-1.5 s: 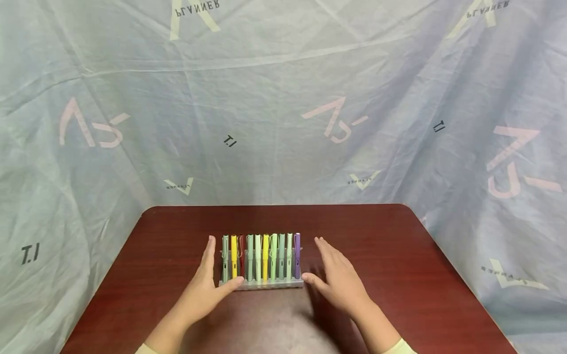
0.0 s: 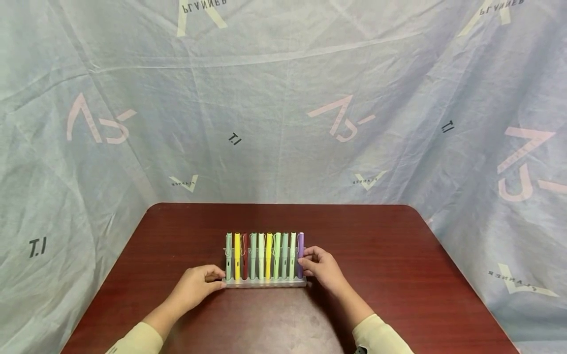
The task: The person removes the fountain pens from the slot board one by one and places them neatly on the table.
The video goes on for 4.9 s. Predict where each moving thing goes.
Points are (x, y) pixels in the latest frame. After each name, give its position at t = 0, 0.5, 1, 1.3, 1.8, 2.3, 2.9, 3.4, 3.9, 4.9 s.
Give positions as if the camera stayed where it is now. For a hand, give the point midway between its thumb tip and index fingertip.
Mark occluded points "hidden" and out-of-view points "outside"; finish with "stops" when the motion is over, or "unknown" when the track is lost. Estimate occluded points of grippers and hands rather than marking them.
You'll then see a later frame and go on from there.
purple fountain pen: (300, 256) (309, 249) (316, 257) (313, 264) (309, 268) (308, 269) (311, 274) stops
pale mint fountain pen: (292, 256) (292, 256) (292, 256) (292, 256) (292, 256) (292, 256) (293, 257) (299, 251) (316, 246) (316, 269)
right hand: (302, 259) (310, 250) (317, 255) (315, 262) (311, 266) (311, 262) (295, 260) (300, 253) (316, 248) (317, 267)

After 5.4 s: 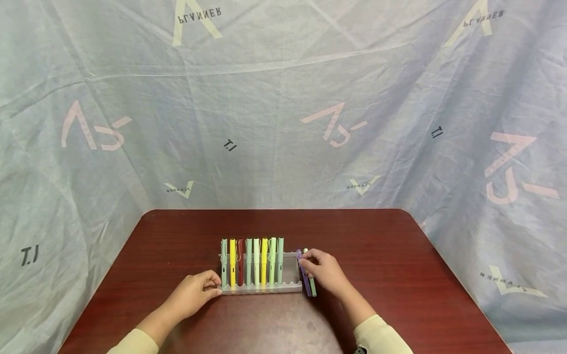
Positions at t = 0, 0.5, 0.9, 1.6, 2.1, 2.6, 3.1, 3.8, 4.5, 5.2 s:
sage green fountain pen: (280, 261) (280, 261) (280, 261) (289, 264) (303, 264) (319, 263) (317, 270) stops
right hand: (303, 262) (283, 264) (281, 263) (290, 265) (304, 263) (319, 262) (318, 270) (318, 269) (301, 260) (273, 263)

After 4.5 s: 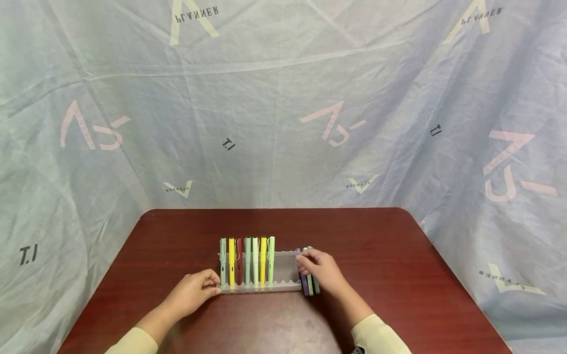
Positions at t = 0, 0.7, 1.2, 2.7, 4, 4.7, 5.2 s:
light green fountain pen: (271, 261) (271, 261) (275, 258) (293, 266) (323, 268) stops
right hand: (300, 259) (273, 262) (275, 258) (294, 263) (324, 263) (322, 264) (319, 256)

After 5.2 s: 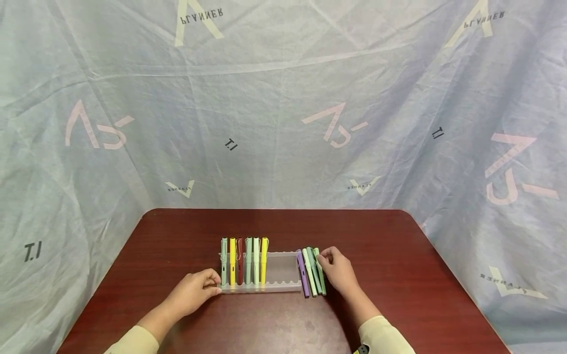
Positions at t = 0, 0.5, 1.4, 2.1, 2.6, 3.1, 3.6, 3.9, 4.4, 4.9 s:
yellow fountain pen: (264, 261) (264, 261) (266, 262) (273, 265) (278, 266) (286, 266) (298, 264) (307, 262) (327, 259) (328, 266)
right hand: (320, 257) (277, 263) (268, 267) (274, 267) (280, 267) (288, 267) (298, 265) (310, 262) (328, 259) (330, 266)

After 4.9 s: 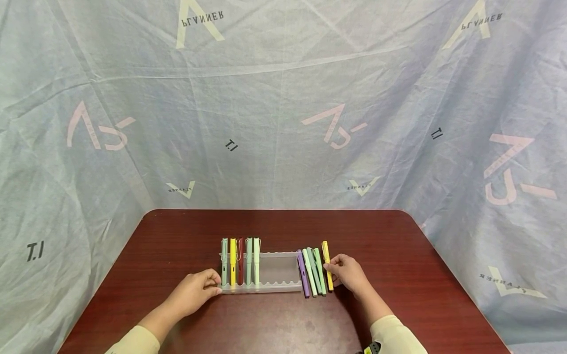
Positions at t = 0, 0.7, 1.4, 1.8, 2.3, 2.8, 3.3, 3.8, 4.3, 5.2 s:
pale mint fountain pen: (257, 262) (257, 262) (257, 262) (257, 262) (257, 262) (257, 262) (257, 262) (257, 262) (260, 265) (270, 270)
right hand: (330, 266) (329, 269) (329, 270) (328, 266) (300, 263) (274, 265) (260, 266) (258, 267) (261, 268) (271, 270)

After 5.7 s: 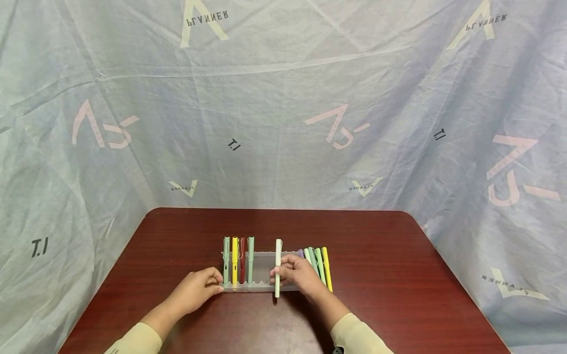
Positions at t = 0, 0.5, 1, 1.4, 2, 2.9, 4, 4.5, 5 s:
pale mint fountain pen: (278, 268) (286, 266) (293, 266) (304, 264) (321, 261) (338, 269) (334, 270) (334, 270) (334, 285)
right hand: (278, 268) (286, 268) (293, 267) (304, 264) (321, 260) (338, 267) (337, 268) (339, 266) (318, 255)

